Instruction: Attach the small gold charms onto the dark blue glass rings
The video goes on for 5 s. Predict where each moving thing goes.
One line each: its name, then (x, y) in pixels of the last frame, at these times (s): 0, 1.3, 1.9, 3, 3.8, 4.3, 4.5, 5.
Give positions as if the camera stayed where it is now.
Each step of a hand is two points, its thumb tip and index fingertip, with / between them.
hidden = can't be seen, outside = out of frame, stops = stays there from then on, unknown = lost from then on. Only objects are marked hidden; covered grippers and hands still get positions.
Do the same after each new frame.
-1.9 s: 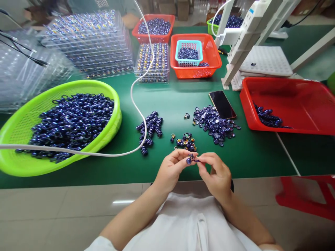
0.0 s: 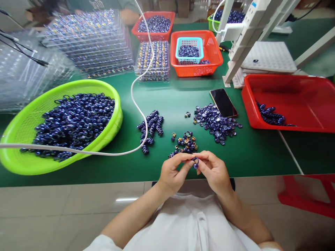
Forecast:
dark blue ring with gold charm: (196, 163) (196, 166) (175, 170) hidden hidden hidden hidden hidden
dark blue ring with gold charm: hidden hidden hidden (196, 161) (193, 164) (198, 171) (195, 173) (197, 165)
left hand: (192, 163)/(196, 159) (201, 168)/(199, 161) (178, 176)/(177, 161) (195, 163)/(197, 157) (195, 165)/(194, 160) (194, 171)/(198, 170) (191, 172)/(197, 172) (167, 144)/(167, 136)
right hand: (197, 160)/(194, 157) (197, 168)/(196, 169) (182, 172)/(176, 158) (200, 162)/(199, 161) (197, 168)/(192, 163) (199, 165)/(199, 168) (196, 168)/(193, 170) (200, 166)/(200, 168)

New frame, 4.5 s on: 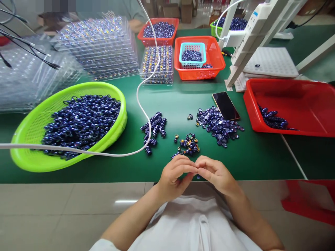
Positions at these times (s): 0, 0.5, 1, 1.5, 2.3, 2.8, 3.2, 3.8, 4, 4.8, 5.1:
dark blue ring with gold charm: (198, 175) (200, 167) (197, 167) (198, 168) (196, 165) (197, 168) (200, 164) (197, 162) (197, 162) (197, 164) (194, 165)
left hand: (194, 174)/(200, 173) (170, 146)/(171, 138) (159, 140)/(164, 139) (159, 142)/(163, 143) (195, 159)/(197, 151) (194, 161)/(195, 157) (198, 163)/(197, 156) (197, 165)/(197, 159) (198, 165)/(197, 157) (197, 162)/(197, 160) (197, 159)/(194, 159)
right hand: (198, 170)/(195, 171) (202, 167)/(203, 170) (200, 167)/(200, 169) (200, 168)/(200, 171) (200, 167)/(198, 167) (202, 171)/(199, 172) (203, 164)/(203, 167) (199, 161)/(199, 163) (200, 161)/(200, 164) (198, 160)/(197, 162) (203, 165)/(203, 162)

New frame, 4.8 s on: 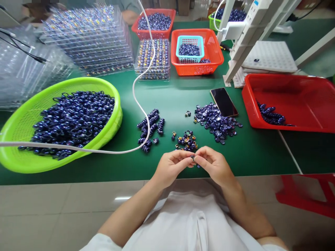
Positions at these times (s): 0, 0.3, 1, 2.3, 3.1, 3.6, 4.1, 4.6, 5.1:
right hand: (196, 157)/(195, 159) (201, 163)/(201, 160) (199, 160)/(196, 161) (199, 167)/(192, 168) (202, 163)/(195, 154) (201, 164)/(198, 162) (201, 162)/(198, 159) (202, 162)/(197, 161) (200, 161)/(198, 163)

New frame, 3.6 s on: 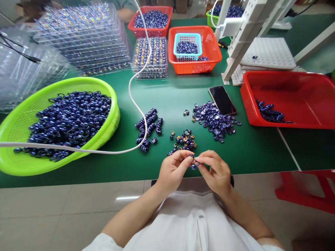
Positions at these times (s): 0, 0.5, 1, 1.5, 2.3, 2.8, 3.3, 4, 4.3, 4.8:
small dark blue cap: hidden hidden hidden hidden (222, 141) (202, 152) (194, 156) hidden hidden hidden
right hand: (199, 163)/(196, 161) (199, 161)/(197, 158) (201, 161)/(196, 160) (199, 160)/(197, 162) (222, 143)/(221, 138) (205, 155)/(203, 148) (197, 160)/(195, 158) (196, 157)/(195, 154) (195, 160)/(191, 155) (196, 158)/(192, 153)

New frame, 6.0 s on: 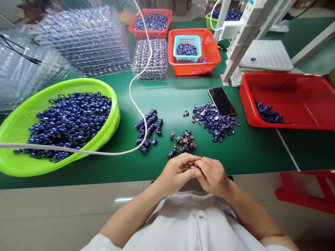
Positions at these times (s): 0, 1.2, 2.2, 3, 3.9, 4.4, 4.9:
dark blue ring with gold charm: hidden (192, 147) (198, 166) (195, 168) (195, 166) (191, 163) (191, 162)
left hand: (201, 173)/(202, 161) (98, 118)/(67, 103) (199, 165)/(197, 161) (192, 170)/(196, 167) (156, 142)/(156, 141) (184, 156)/(184, 153) (192, 156)/(193, 152)
right hand: (196, 169)/(193, 168) (195, 147)/(192, 148) (207, 165)/(206, 166) (196, 163)/(195, 165) (197, 163)/(199, 168) (196, 163)/(195, 166) (196, 163)/(196, 166)

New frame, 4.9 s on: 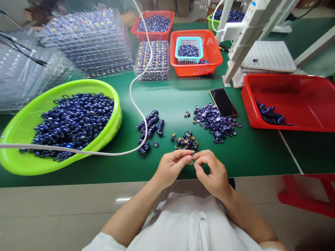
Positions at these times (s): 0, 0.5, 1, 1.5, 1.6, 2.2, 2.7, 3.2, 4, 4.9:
right hand: (197, 165)/(197, 167) (200, 158)/(199, 162) (196, 160)/(197, 165) (193, 157)/(197, 161) (192, 157)/(195, 161) (195, 167)/(191, 163) (198, 157)/(198, 161) (200, 167)/(191, 166) (200, 163)/(195, 161) (199, 162)/(195, 160)

